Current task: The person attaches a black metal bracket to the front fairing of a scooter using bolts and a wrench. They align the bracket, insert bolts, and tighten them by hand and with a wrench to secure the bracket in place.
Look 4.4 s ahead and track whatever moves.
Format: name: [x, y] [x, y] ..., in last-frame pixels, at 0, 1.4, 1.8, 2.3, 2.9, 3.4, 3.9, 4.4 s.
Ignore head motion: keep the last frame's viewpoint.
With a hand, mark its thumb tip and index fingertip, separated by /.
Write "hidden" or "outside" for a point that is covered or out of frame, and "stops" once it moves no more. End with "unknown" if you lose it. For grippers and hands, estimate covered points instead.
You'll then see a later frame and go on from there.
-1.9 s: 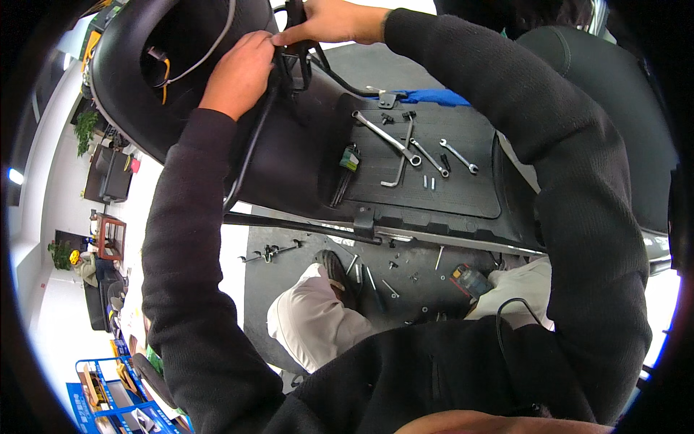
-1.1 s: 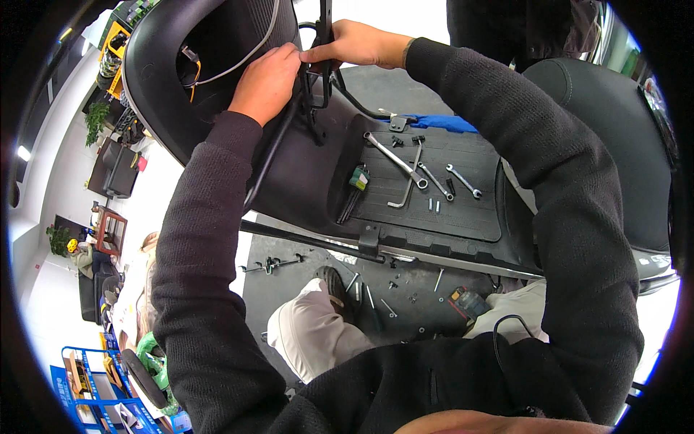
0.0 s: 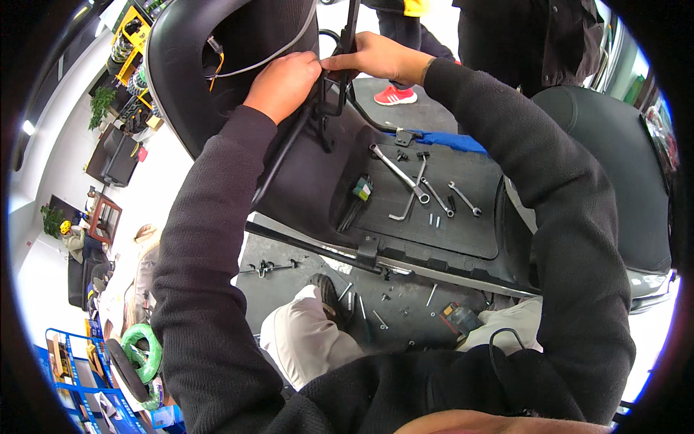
left hand: [308, 74]/[309, 71] [320, 78]/[319, 76] [326, 75]/[323, 75] [309, 78]/[316, 73] [301, 76]/[308, 71] [328, 106]/[307, 94] [318, 88]/[317, 75] [298, 71]/[310, 65]
right hand: [322, 67]/[336, 73] [334, 65]/[340, 72] [336, 64]/[345, 68] [325, 68]/[337, 72] [318, 70]/[337, 75] [314, 70]/[336, 77] [318, 68]/[341, 75] [320, 70]/[342, 75]

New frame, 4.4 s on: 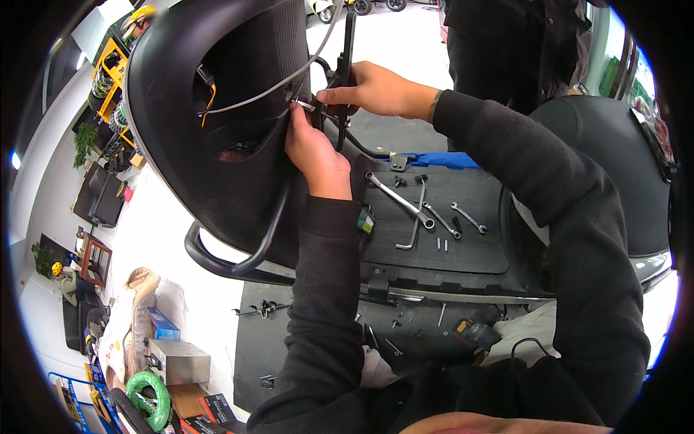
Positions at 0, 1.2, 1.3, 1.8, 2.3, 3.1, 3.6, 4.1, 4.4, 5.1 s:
black metal bracket: [343, 74] [335, 66] [333, 66] [334, 66] [334, 68] [323, 63] [328, 67] stops
long silver bolt: hidden [327, 105] [327, 104] [326, 99] [325, 96] [321, 89] [323, 92] stops
silver spacer sleeve: [305, 105] [296, 94] stops
left hand: [292, 103]/[302, 94] [298, 101]/[305, 88] [297, 97]/[308, 86] [294, 93]/[311, 87] [293, 92]/[310, 87] [312, 113]/[310, 96] [314, 104]/[294, 93] [317, 102]/[293, 80] stops
right hand: [317, 101]/[337, 104] [335, 121]/[344, 123] [334, 122]/[343, 125] [331, 116]/[339, 118] [329, 114]/[338, 112] [327, 104]/[333, 110] [329, 106]/[338, 109] [331, 105]/[337, 112] [374, 87]/[388, 92] [435, 186]/[440, 178]

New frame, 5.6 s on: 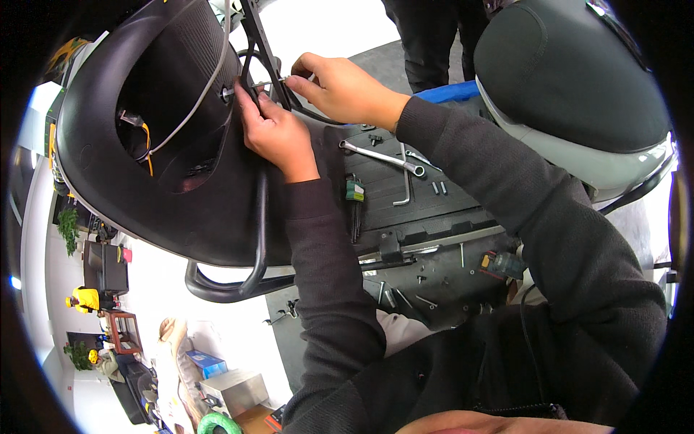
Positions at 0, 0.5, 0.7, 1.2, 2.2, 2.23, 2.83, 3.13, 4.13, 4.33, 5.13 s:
black metal bracket: [264, 50] [261, 47] [259, 46] [255, 46] [247, 43] [247, 43] [241, 40] [242, 42] [247, 42] [248, 43] [252, 39]
right hand: [288, 85]/[296, 77] [287, 85]/[290, 75] [286, 82]/[288, 75] [287, 81]/[294, 81] [286, 83]/[293, 87] [285, 81]/[291, 87] [282, 79]/[289, 95] [280, 78]/[288, 89] [291, 91]/[280, 70] [291, 90]/[281, 70] [286, 90]/[288, 79]

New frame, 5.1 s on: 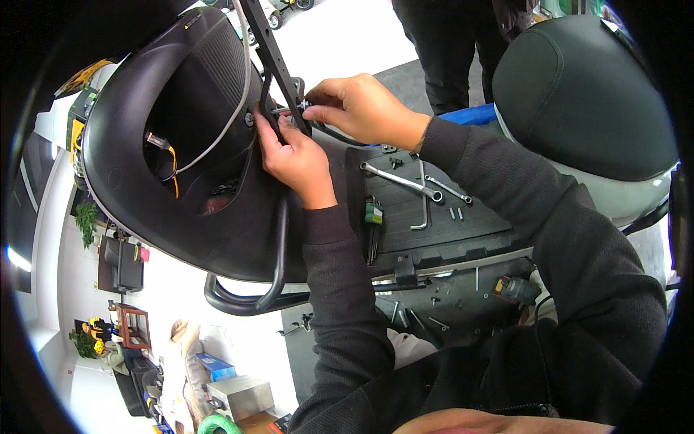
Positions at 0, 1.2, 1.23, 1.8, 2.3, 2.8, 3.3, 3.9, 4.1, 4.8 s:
black metal bracket: [275, 63] [276, 63] [277, 63] [274, 62] [294, 62] [306, 45] [310, 39] [302, 60] [294, 76] [286, 70]
long silver bolt: [285, 111] [287, 111] [287, 111] [284, 111] [297, 106] [313, 94] [318, 89] [308, 98] [297, 106] [290, 108]
left hand: [282, 119]/[258, 103] [283, 119]/[260, 102] [283, 119]/[261, 102] [281, 119]/[259, 103] [295, 115]/[272, 102] [302, 110]/[278, 94] [305, 107]/[279, 92] [302, 114]/[273, 95] [289, 116]/[262, 102] [286, 118]/[260, 102]
right hand: [309, 116]/[311, 104] [311, 104]/[322, 119] [312, 104]/[320, 123] [310, 111]/[319, 108] [320, 96]/[332, 113] [333, 86]/[338, 98] [335, 86]/[344, 95] [329, 85]/[340, 100] [321, 102]/[315, 86] [310, 108]/[312, 104]

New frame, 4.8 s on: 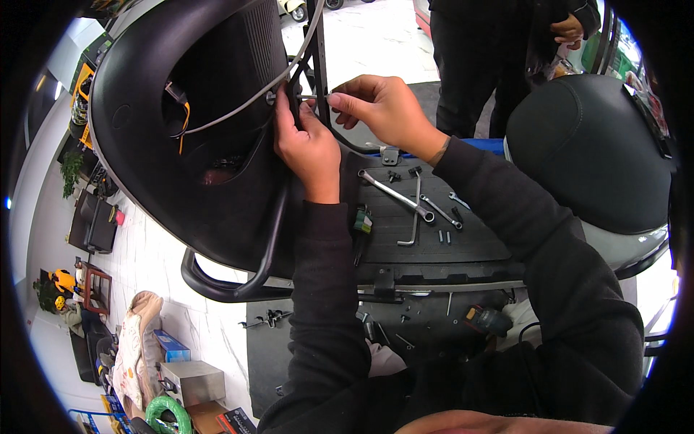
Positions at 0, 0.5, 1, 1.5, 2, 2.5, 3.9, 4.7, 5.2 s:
right hand: [332, 103]/[333, 100] [337, 105]/[339, 93] [339, 106]/[340, 92] [335, 105]/[338, 91] [334, 98]/[331, 119] [332, 110]/[342, 106] [329, 106]/[339, 108] [331, 99]/[338, 114] [329, 103]/[342, 104]

